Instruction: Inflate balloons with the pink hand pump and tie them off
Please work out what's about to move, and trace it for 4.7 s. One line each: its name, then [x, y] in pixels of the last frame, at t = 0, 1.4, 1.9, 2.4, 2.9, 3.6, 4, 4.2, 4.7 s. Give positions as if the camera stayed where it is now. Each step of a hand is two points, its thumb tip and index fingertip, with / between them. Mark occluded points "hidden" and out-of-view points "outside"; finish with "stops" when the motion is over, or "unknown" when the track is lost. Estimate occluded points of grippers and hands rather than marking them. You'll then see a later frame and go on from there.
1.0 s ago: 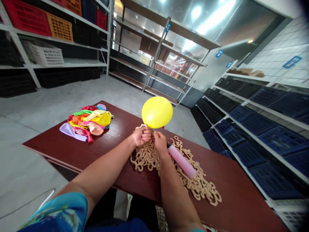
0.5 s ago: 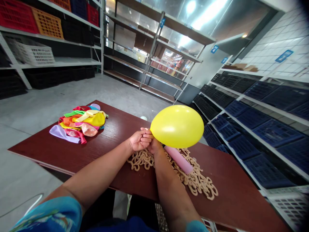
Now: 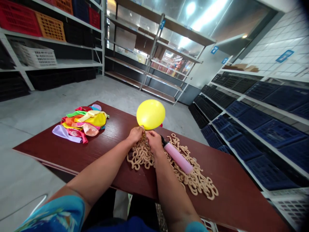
bright yellow balloon: [151, 114] [150, 116] [152, 114] [151, 113] [151, 112] [142, 118] [141, 117] [140, 114] [149, 111]
left hand: [143, 126]/[143, 133] [148, 129]/[148, 136] [149, 130]/[150, 134] [147, 129]/[147, 134] [149, 130]/[148, 134] [155, 139]/[149, 143] [152, 138]/[147, 141] [147, 132]/[145, 137] [151, 123]/[147, 128]
right hand: [146, 132]/[146, 133] [148, 130]/[149, 132] [150, 130]/[151, 131] [150, 131]/[149, 129] [151, 130]/[151, 131] [157, 130]/[156, 132] [155, 131]/[154, 132] [153, 130]/[152, 131] [150, 132]/[151, 131]

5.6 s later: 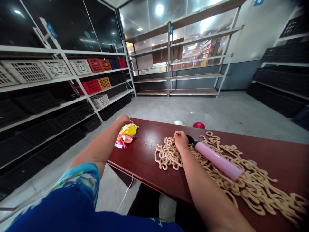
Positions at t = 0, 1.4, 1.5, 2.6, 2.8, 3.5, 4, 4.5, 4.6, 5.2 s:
cream balloon: hidden [172, 128] [170, 127] [159, 128] [160, 129] [160, 130] [160, 133] [149, 121] [146, 119] [127, 93]
pink hand pump: [212, 157] [212, 157] [212, 157] [206, 149] [199, 151] [191, 152] [185, 148] [177, 140] [173, 137] [174, 132]
left hand: [133, 122]/[128, 123] [167, 126]/[169, 135] [168, 128]/[170, 137] [165, 130]/[165, 127] [164, 129]/[164, 127] [167, 130]/[166, 128] [162, 128]/[163, 127] [153, 116]/[154, 123] [150, 115]/[150, 122] [140, 94]/[138, 101]
right hand: [175, 134]/[175, 133] [171, 131]/[173, 126] [170, 132]/[171, 126] [210, 160]/[217, 154] [202, 161]/[206, 149] [194, 162]/[198, 151] [190, 159]/[193, 149] [180, 151]/[182, 138] [177, 150]/[181, 135] [181, 146]/[185, 137]

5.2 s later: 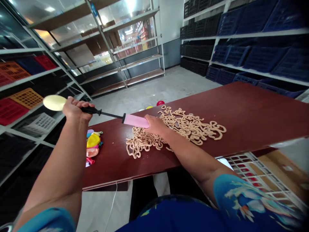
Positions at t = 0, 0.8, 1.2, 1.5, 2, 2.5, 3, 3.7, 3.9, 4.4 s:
cream balloon: [55, 102] [87, 107] [61, 99] [88, 105] [89, 109] [95, 121] [57, 110] [85, 108] [72, 107] [37, 107]
left hand: [74, 97]/[74, 106] [101, 101]/[104, 111] [79, 96]/[80, 106] [100, 101]/[102, 112] [105, 104]/[106, 114] [108, 110]/[105, 106] [80, 101]/[84, 113] [103, 103]/[108, 113] [94, 101]/[99, 112] [67, 98]/[75, 110]

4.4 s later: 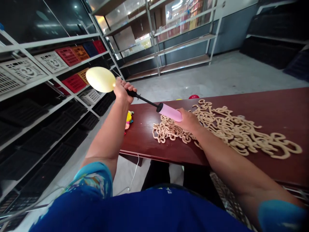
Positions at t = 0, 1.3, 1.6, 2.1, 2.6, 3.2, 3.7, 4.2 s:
cream balloon: [100, 79] [127, 88] [107, 83] [115, 85] [108, 83] [126, 88] [99, 75] [127, 82]
pink hand pump: [169, 112] [172, 109] [176, 106] [178, 107] [177, 106] [178, 107] [181, 104] [180, 107]
left hand: [118, 75]/[122, 86] [145, 84]/[146, 95] [132, 79]/[134, 89] [138, 81]/[141, 91] [132, 78]/[134, 89] [148, 86]/[149, 94] [129, 75]/[128, 83] [151, 82]/[153, 92]
right hand: [175, 121]/[177, 112] [180, 117]/[181, 111] [182, 114]/[183, 107] [184, 114]/[186, 108] [184, 113]/[185, 105] [187, 114]/[187, 107] [190, 110]/[190, 104] [188, 113]/[189, 107]

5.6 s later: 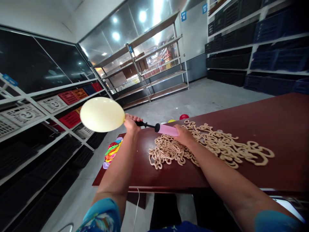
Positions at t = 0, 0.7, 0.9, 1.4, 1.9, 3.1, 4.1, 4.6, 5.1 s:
cream balloon: [102, 115] [119, 118] [114, 121] [99, 123] [112, 122] [96, 120] [98, 124] [114, 128] [97, 122]
left hand: [128, 112]/[130, 120] [141, 117]/[143, 123] [136, 117]/[137, 123] [123, 116]/[124, 122] [135, 119]/[136, 125] [124, 115]/[124, 121] [125, 119]/[124, 124] [136, 120]/[137, 125] [125, 116]/[125, 121]

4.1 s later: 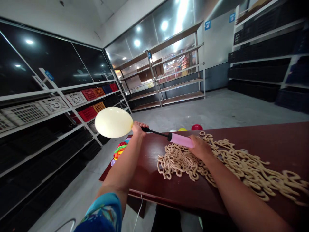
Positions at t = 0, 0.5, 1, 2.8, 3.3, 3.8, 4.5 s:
cream balloon: [114, 122] [128, 128] [114, 120] [166, 116] [204, 112] [205, 116] [158, 116]
pink hand pump: [180, 140] [180, 140] [181, 138] [223, 151] stops
left hand: [139, 121]/[138, 125] [150, 123]/[150, 129] [140, 118]/[139, 123] unknown
right hand: [191, 146]/[189, 138] [190, 147]/[189, 141] [192, 145]/[190, 137] [179, 146]/[176, 139] [186, 139]/[182, 141] [184, 140]/[181, 142] [180, 152]/[175, 151]

